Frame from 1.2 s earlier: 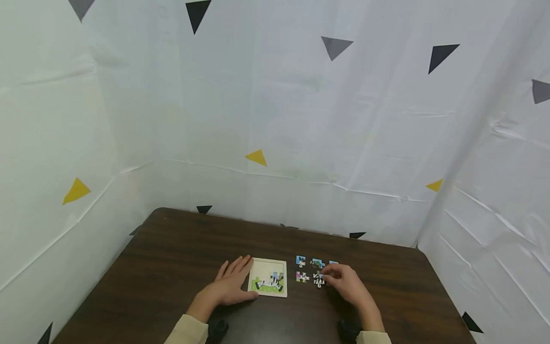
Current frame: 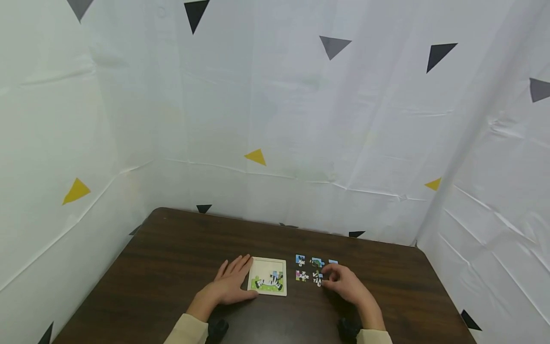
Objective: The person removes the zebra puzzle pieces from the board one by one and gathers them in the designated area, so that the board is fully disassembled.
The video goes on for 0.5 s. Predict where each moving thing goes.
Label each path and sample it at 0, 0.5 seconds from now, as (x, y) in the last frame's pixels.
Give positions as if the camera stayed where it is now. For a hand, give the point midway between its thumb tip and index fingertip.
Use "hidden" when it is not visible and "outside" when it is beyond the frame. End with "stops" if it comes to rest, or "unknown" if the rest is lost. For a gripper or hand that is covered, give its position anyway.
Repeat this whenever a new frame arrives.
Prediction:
right hand: (321, 274) (299, 268)

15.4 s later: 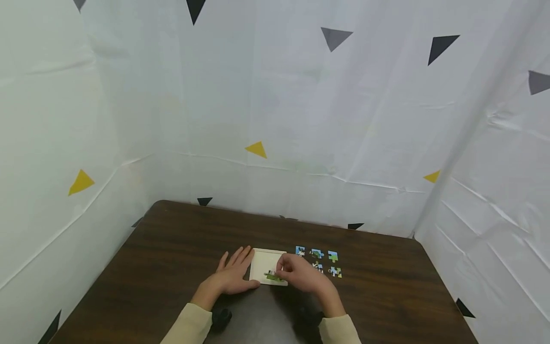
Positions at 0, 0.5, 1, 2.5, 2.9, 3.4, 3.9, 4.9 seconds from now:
green and white edge jigsaw piece: (272, 276) (291, 281) (307, 281) (318, 285) hidden hidden hidden (319, 287)
green corner jigsaw piece with hind hoof: hidden (279, 275) (279, 275) (279, 275) (279, 275) (279, 274) (279, 274) (314, 278)
right hand: (278, 269) (295, 275) (313, 273) (323, 277) (295, 267) (281, 271) (283, 264) (312, 267)

